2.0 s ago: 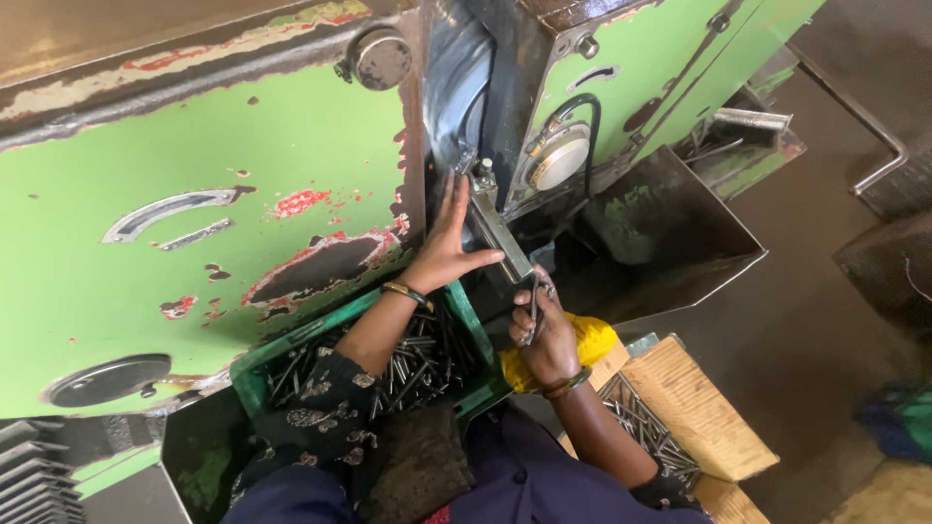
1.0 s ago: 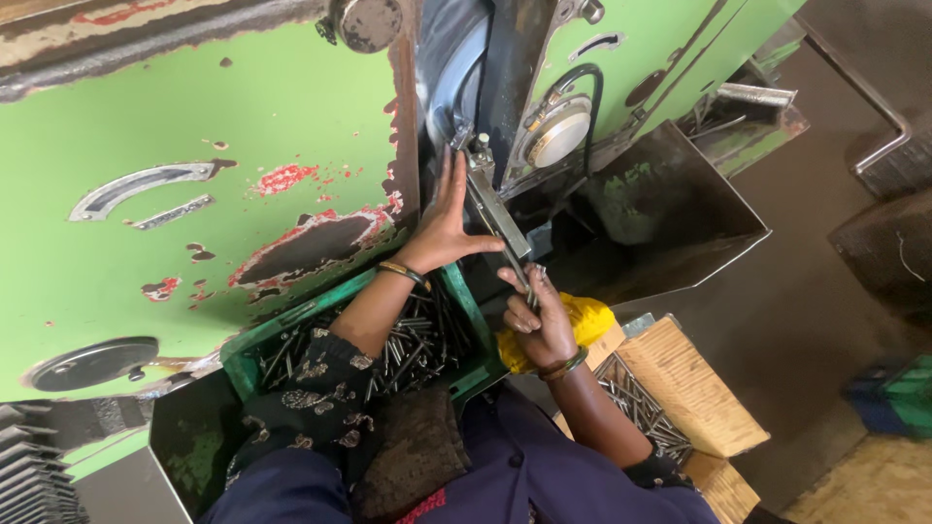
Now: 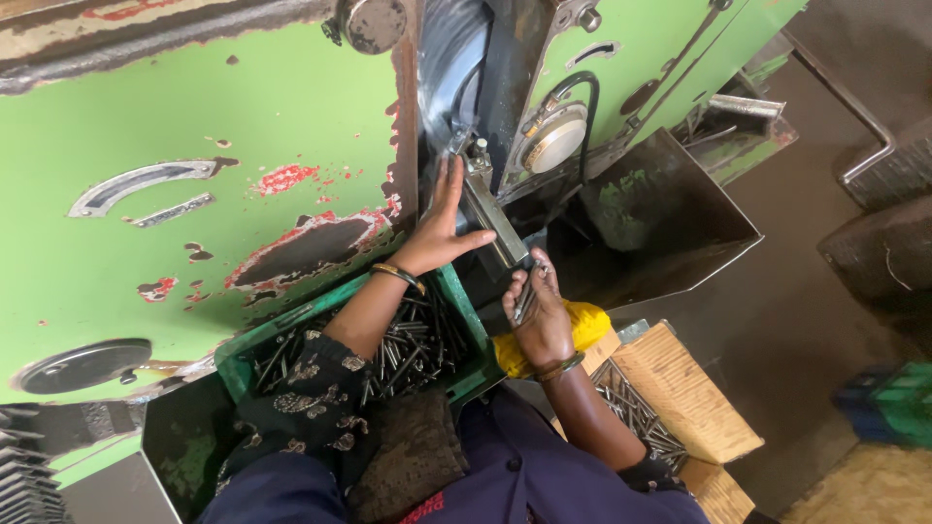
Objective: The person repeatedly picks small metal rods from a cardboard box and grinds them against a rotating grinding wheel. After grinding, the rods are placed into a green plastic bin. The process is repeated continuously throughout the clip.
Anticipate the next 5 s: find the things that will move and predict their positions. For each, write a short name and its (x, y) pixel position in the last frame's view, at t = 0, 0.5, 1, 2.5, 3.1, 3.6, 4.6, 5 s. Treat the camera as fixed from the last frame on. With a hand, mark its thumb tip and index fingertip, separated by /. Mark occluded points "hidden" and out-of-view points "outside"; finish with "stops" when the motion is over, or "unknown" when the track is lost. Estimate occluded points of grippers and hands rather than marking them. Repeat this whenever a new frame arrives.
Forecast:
small bunch of metal rods: (526, 298) (524, 282) (507, 302) (504, 294) (506, 291) hidden hidden hidden
left hand: (493, 241)/(455, 158) (485, 214)/(455, 150) (478, 259)/(438, 177) (471, 229)/(444, 171) (480, 245)/(443, 168) (490, 266)/(445, 170) (462, 220)/(449, 174) (464, 223)/(443, 175)
right hand: (541, 271)/(534, 254) (544, 267)/(536, 270) (519, 292)/(509, 289) (515, 296)/(508, 265) (528, 282)/(512, 278) (536, 282)/(518, 278) (531, 286)/(512, 283) (527, 283)/(507, 280)

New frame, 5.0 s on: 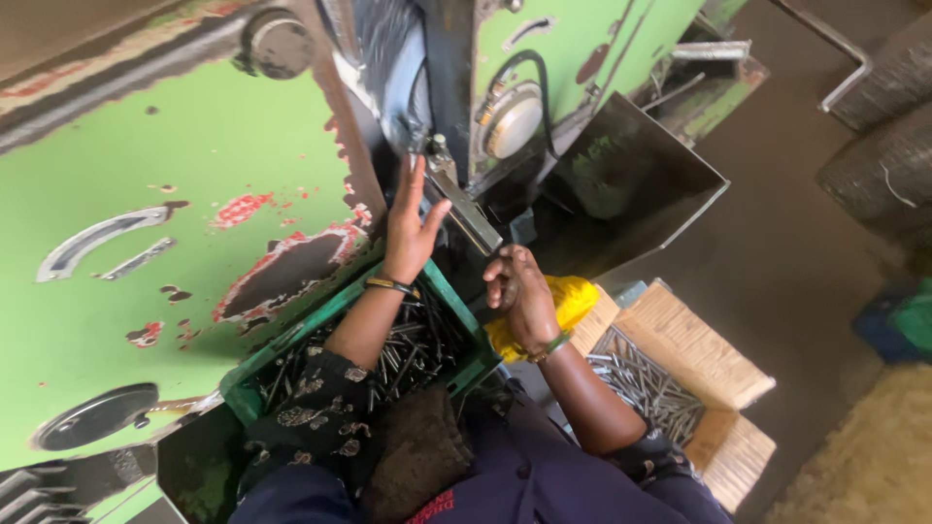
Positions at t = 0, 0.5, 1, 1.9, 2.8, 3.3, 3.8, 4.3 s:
handful of metal rods: hidden hidden hidden hidden hidden (639, 385) (616, 411) (638, 403)
left hand: (449, 201)/(418, 155) (430, 201)/(394, 155) (574, 302)/(601, 266) (596, 385)/(615, 385) (593, 382)/(614, 382) (592, 386)/(609, 387) (583, 387)/(602, 388) (587, 394)/(607, 395)
right hand: (524, 251)/(503, 252) (557, 313)/(546, 296) (632, 396)/(652, 373) (595, 419)/(627, 367) (611, 399)/(628, 374) (622, 388)/(641, 366) (602, 391)/(597, 389) (625, 386)/(621, 383)

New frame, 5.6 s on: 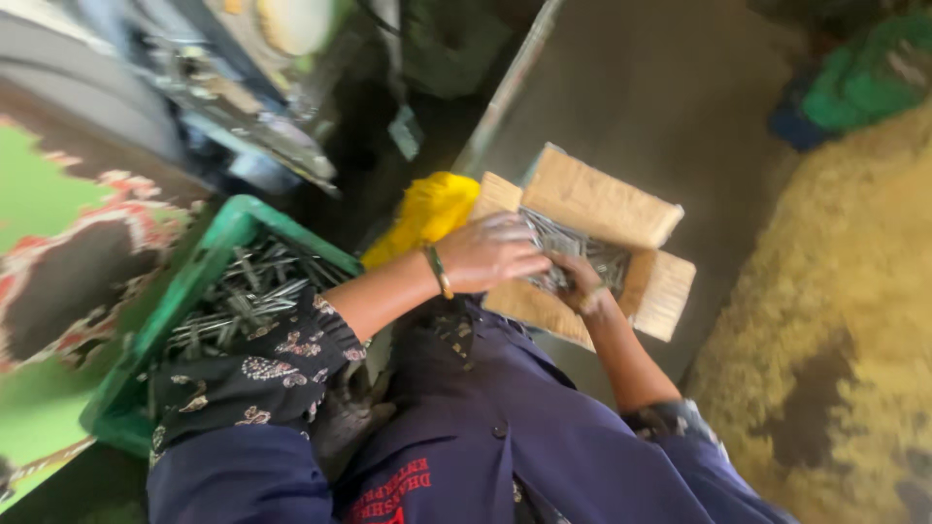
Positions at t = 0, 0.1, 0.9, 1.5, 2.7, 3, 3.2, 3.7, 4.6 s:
handful of metal rods: (555, 277) (560, 272) (395, 155) (401, 161) (398, 170) (392, 175) (389, 180) (403, 164) (387, 167)
left hand: (516, 262)/(542, 256) (517, 261)/(547, 251) (285, 97)/(206, 58) (300, 105)/(220, 53) (284, 99)/(215, 48) (319, 142)/(203, 61) (319, 148)/(204, 70) (323, 142)/(209, 76) (328, 128)/(204, 54)
right hand: (548, 250)/(539, 248) (552, 248)/(542, 246) (390, 131)/(381, 148) (388, 135)/(384, 143) (380, 151)/(376, 151) (377, 167)/(369, 153) (374, 176)/(366, 164) (390, 154)/(387, 149) (380, 154)/(373, 171)

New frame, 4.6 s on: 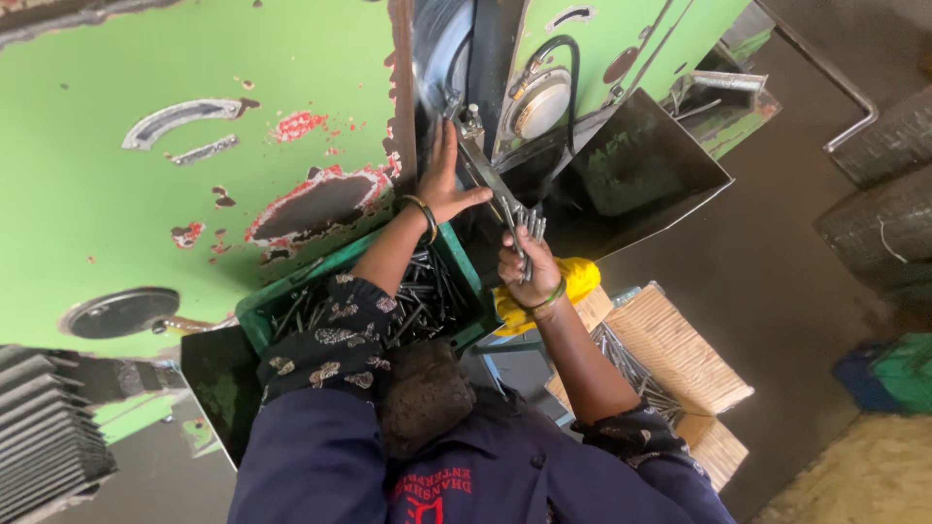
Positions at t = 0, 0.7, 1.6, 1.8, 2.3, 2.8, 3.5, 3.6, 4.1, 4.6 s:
left hand: (494, 194)/(446, 114) (483, 175)/(445, 117) (476, 179)/(446, 126) (492, 210)/(444, 126) (474, 174)/(446, 127) (494, 210)/(447, 126) (477, 179)/(447, 129) (476, 178)/(446, 128) (483, 189)/(447, 126) (495, 217)/(447, 128)
right hand: (527, 229)/(514, 238) (534, 224)/(531, 213) (534, 240)/(525, 206) (524, 236)/(518, 215) (543, 230)/(530, 221) (541, 228)/(532, 216) (530, 231)/(531, 242) (527, 231)/(525, 243) (536, 227)/(526, 231) (543, 232)/(541, 219)

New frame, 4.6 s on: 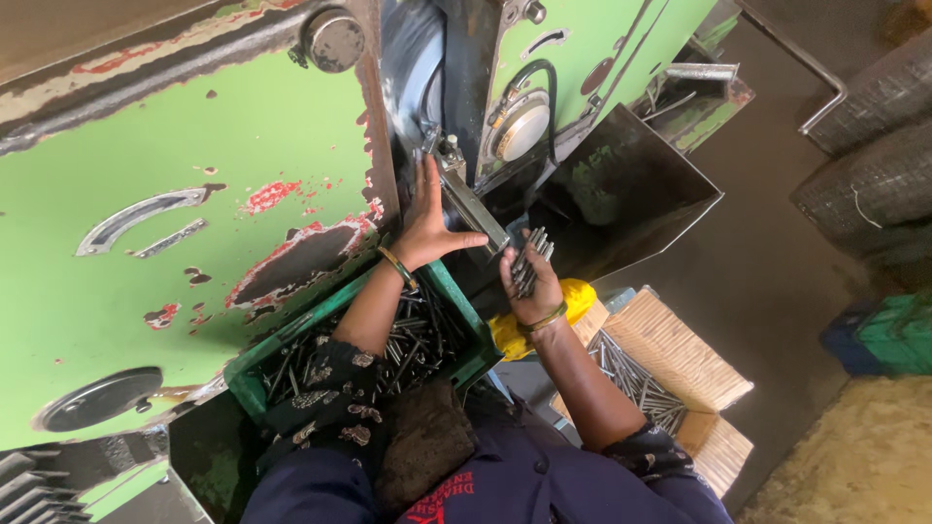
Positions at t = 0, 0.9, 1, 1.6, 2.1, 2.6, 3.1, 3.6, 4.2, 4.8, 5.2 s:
left hand: (482, 240)/(424, 154) (476, 208)/(426, 144) (485, 226)/(426, 144) (464, 181)/(429, 135) (481, 209)/(431, 139) (466, 195)/(430, 144) (488, 231)/(425, 145) (455, 183)/(426, 142) (469, 202)/(426, 142) (475, 211)/(426, 142) (464, 191)/(427, 139)
right hand: (532, 248)/(528, 235) (521, 265)/(514, 233) (515, 263)/(508, 240) (530, 241)/(525, 227) (541, 233)/(533, 221) (535, 242)/(529, 225) (520, 246)/(510, 233) (522, 241)/(518, 228) (539, 240)/(532, 225) (519, 248)/(514, 252) (523, 241)/(515, 242)

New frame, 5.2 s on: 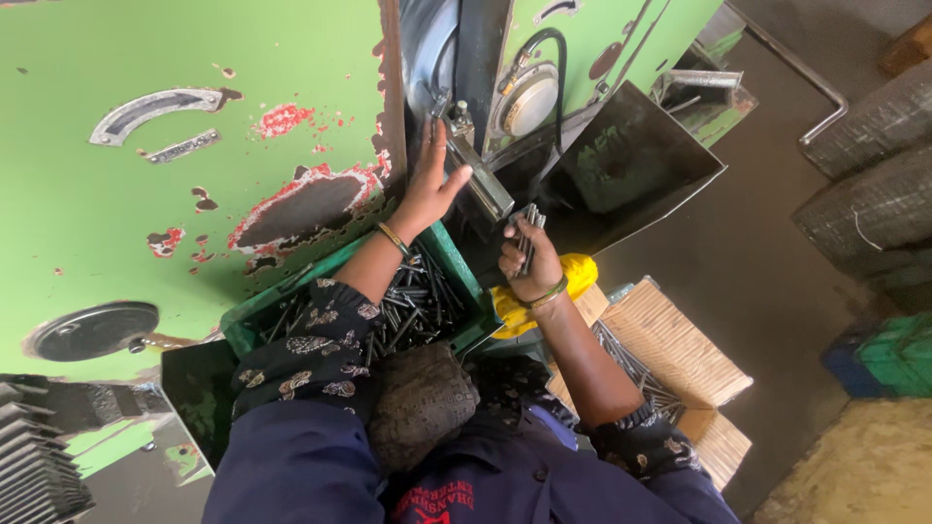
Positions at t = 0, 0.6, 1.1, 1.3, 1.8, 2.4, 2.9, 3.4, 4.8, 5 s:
left hand: (470, 169)/(437, 116) (480, 192)/(435, 117) (470, 171)/(437, 115) (475, 173)/(437, 113) (472, 169)/(437, 114) (482, 191)/(436, 115) (473, 174)/(438, 115) (485, 205)/(434, 116) (470, 176)/(437, 118) (471, 174)/(437, 115)
right hand: (526, 220)/(517, 222) (533, 217)/(527, 202) (527, 220)/(523, 227) (522, 224)/(517, 226) (525, 218)/(528, 210) (541, 214)/(526, 206) (532, 221)/(522, 203) (526, 219)/(513, 201) (528, 217)/(521, 227) (524, 224)/(519, 227)

